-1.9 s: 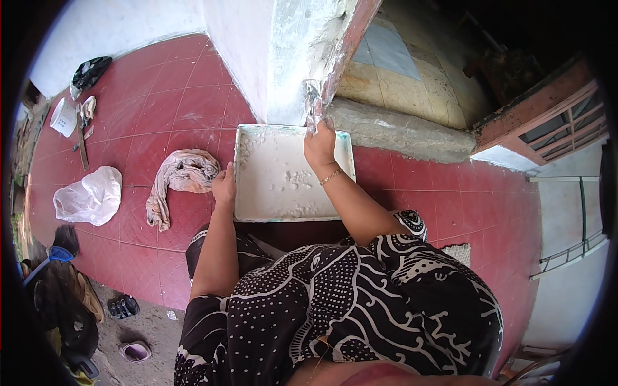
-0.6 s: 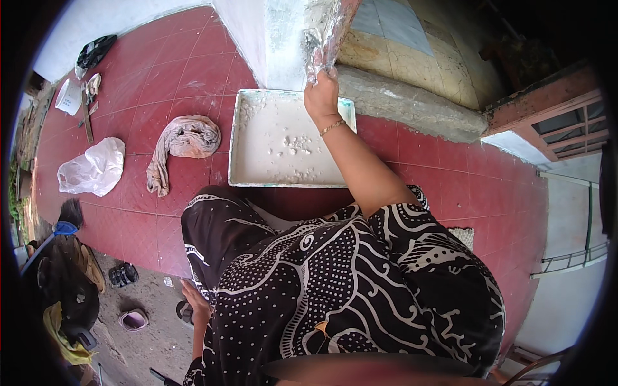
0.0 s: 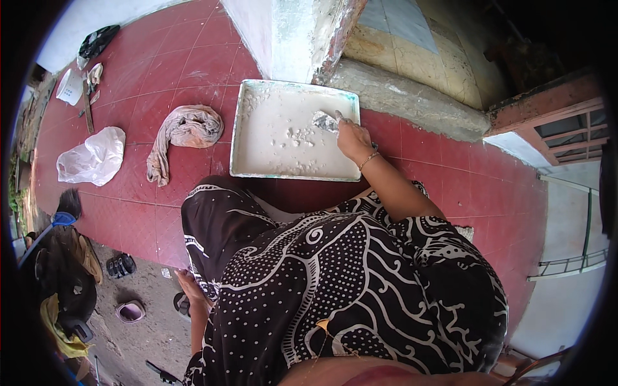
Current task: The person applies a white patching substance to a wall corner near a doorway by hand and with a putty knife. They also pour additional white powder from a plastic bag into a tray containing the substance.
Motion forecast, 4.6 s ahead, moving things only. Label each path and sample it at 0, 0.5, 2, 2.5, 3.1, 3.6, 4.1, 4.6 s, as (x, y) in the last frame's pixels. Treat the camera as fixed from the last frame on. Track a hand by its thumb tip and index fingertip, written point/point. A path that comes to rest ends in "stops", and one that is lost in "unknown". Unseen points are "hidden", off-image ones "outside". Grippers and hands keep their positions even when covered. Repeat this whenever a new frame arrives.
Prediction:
plaster-covered putty knife: (329, 123) (313, 123) (297, 115) (327, 91) (339, 52) (335, 27) outside hidden
left hand: (174, 268)/(185, 264) (178, 268)/(190, 262) (183, 267)/(188, 261) (184, 266)/(190, 259) (184, 261)/(195, 254) stops
right hand: (344, 128)/(339, 122) (323, 126)/(322, 120) (311, 120)/(308, 112) (331, 103)/(335, 90) (341, 45)/(345, 44) outside outside unknown

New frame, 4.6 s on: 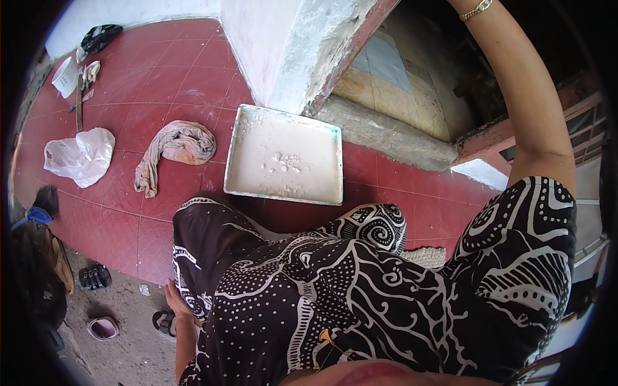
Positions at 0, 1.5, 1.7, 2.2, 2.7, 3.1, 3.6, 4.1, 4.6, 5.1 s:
plaster-covered putty knife: hidden hidden hidden outside (355, 23) outside (310, 114) (299, 151) (300, 164) (324, 144)
left hand: (167, 278)/(175, 275) (167, 277)/(175, 276) (166, 275)/(176, 275) (167, 273)/(176, 277) (167, 272)/(175, 272) (167, 271)/(173, 275) (166, 277)/(172, 277) (160, 283)/(166, 283) (158, 286)/(163, 283) (159, 284)/(169, 283)
right hand: outside outside outside outside (353, 27)/(357, 20) outside (315, 131)/(314, 124) (314, 157)/(310, 151) (316, 167)/(311, 159) (334, 151)/(333, 148)

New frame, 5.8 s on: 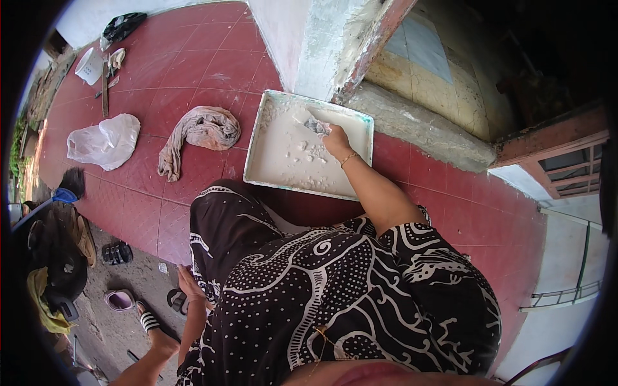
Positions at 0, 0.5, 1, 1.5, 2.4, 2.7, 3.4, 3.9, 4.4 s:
plaster-covered putty knife: (317, 125) (340, 105) (353, 111) (354, 125) (382, 103) (435, 37) outside hidden hidden
right hand: (324, 134)/(325, 124) (349, 118)/(345, 102) (359, 123)/(358, 110) (367, 137)/(364, 124) (385, 114)/(381, 97) (433, 49)/(431, 34) outside unknown

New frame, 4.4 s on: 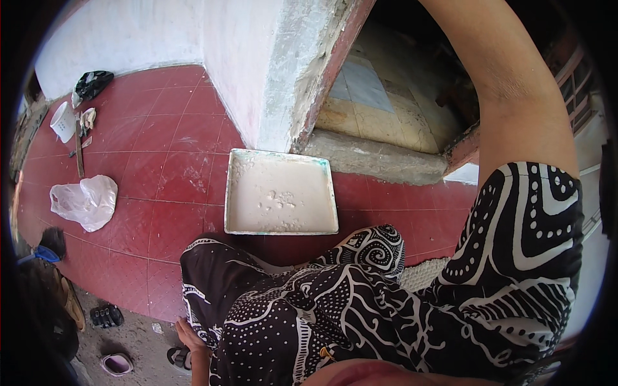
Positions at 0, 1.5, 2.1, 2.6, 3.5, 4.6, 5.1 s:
plaster-covered putty knife: hidden (309, 168) (290, 184) (274, 180) (267, 205) (282, 178) (270, 169)
left hand: (177, 315)/(184, 314) (177, 314)/(184, 314) (175, 319)/(181, 317) (175, 321)/(180, 318) (174, 322)/(183, 320) (174, 325)/(182, 323) (175, 328)/(182, 326)
right hand: outside (333, 157)/(331, 158) (304, 192)/(300, 188) (292, 184)/(288, 181) (284, 209)/(281, 206) (293, 180)/(290, 174) (286, 176)/(281, 170)

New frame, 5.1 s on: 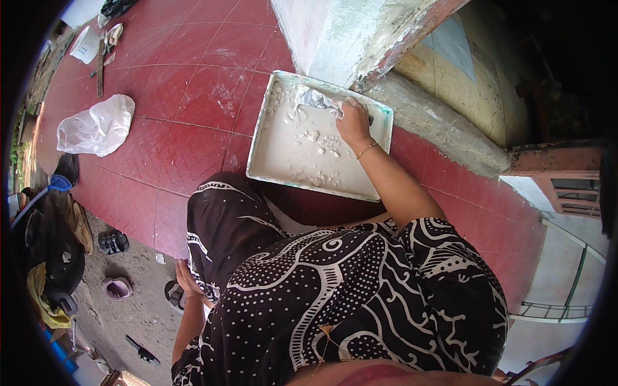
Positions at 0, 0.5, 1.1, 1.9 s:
plaster-covered putty knife: (322, 101) (313, 112) (316, 127) (335, 141)
right hand: (340, 115)/(335, 105) (329, 121)/(329, 114) (340, 128)/(338, 124) (350, 147)/(352, 143)

